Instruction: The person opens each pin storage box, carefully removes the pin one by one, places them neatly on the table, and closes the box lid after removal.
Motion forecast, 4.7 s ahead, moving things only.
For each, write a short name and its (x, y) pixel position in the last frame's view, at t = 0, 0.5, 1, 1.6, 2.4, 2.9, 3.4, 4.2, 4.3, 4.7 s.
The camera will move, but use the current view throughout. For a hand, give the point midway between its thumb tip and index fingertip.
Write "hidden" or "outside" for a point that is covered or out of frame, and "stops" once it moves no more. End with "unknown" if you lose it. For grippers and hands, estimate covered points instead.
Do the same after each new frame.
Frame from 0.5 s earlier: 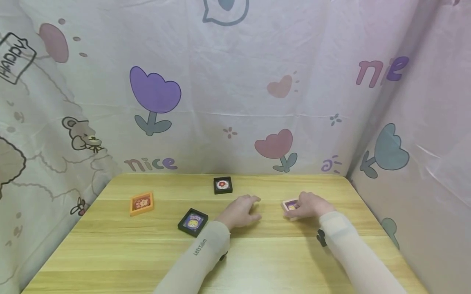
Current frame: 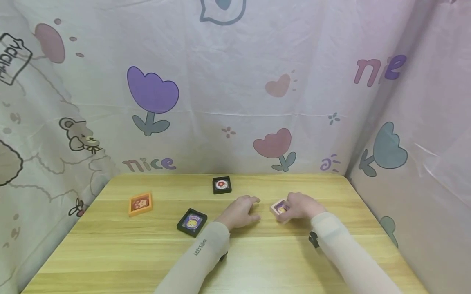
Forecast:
pale pink square pin box: (282, 209) (274, 211) (270, 211) (269, 212) (264, 217) (261, 221) (257, 224) (252, 234) (252, 236) (251, 239)
round purple cartoon pin: (282, 210) (274, 212) (270, 211) (269, 212) (264, 217) (260, 221) (257, 224) (252, 234) (252, 235) (251, 238)
left hand: (256, 212) (256, 215) (257, 219) (258, 220) (251, 223) (247, 227) (243, 230) (238, 241) (238, 242) (236, 245)
right hand: (280, 217) (272, 218) (268, 209) (268, 204) (266, 211) (264, 215) (261, 220) (259, 239) stops

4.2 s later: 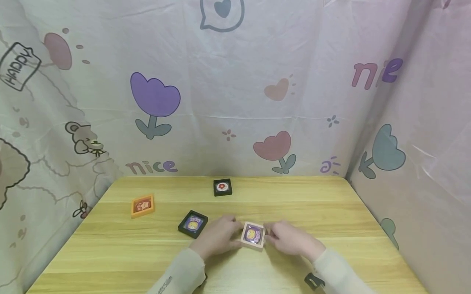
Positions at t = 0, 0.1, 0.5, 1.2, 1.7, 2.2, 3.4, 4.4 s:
pale pink square pin box: (252, 235) (252, 237) (251, 240) (250, 244) (248, 248) (247, 248) (249, 232) (250, 224)
round purple cartoon pin: (252, 235) (252, 236) (251, 239) (250, 243) (248, 247) (247, 248) (249, 231) hidden
left hand: (239, 242) (238, 244) (236, 247) (232, 245) (232, 253) (236, 255) (237, 238) (237, 224)
right hand: (259, 240) (260, 240) (257, 242) (260, 255) (259, 262) (256, 264) (247, 233) (248, 227)

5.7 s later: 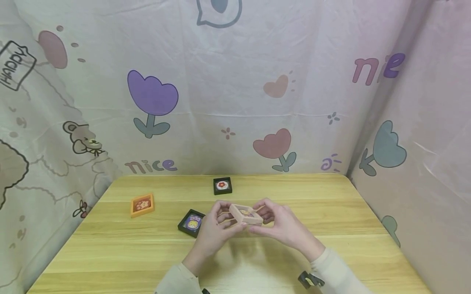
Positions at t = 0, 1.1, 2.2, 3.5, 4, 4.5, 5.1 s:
pale pink square pin box: (246, 215) (246, 216) (241, 206) (245, 215) stops
round purple cartoon pin: hidden (247, 215) (241, 205) (245, 217) (243, 220) (244, 217) hidden

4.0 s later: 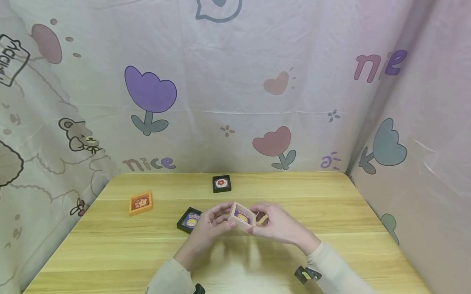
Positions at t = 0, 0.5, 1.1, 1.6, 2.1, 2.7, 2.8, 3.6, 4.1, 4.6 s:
right hand: (242, 223) (239, 217) (238, 219) (240, 229) (243, 228) (242, 217) (242, 216) (241, 205) (244, 196) (247, 193)

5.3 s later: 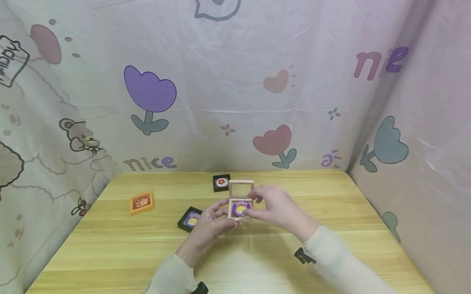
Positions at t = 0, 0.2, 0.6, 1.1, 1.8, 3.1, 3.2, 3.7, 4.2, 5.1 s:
round purple cartoon pin: (241, 208) (241, 209) (242, 210) (244, 212) (243, 213) (272, 205) (276, 206) (287, 209) (285, 213) (286, 216)
right hand: (242, 209) (238, 211) (236, 212) (234, 215) (234, 217) (264, 210) (268, 210) (280, 213) (279, 217) (262, 199)

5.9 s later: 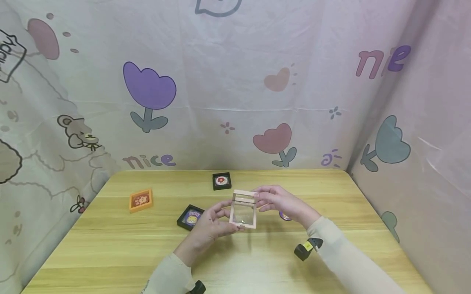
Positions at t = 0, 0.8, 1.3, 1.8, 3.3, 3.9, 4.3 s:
pale pink square pin box: (244, 210) (241, 208) (242, 209) (242, 209) (295, 180) (304, 184) (305, 183)
right hand: (248, 197) (242, 212) (239, 213) (240, 213) (294, 183) (304, 187) (305, 184)

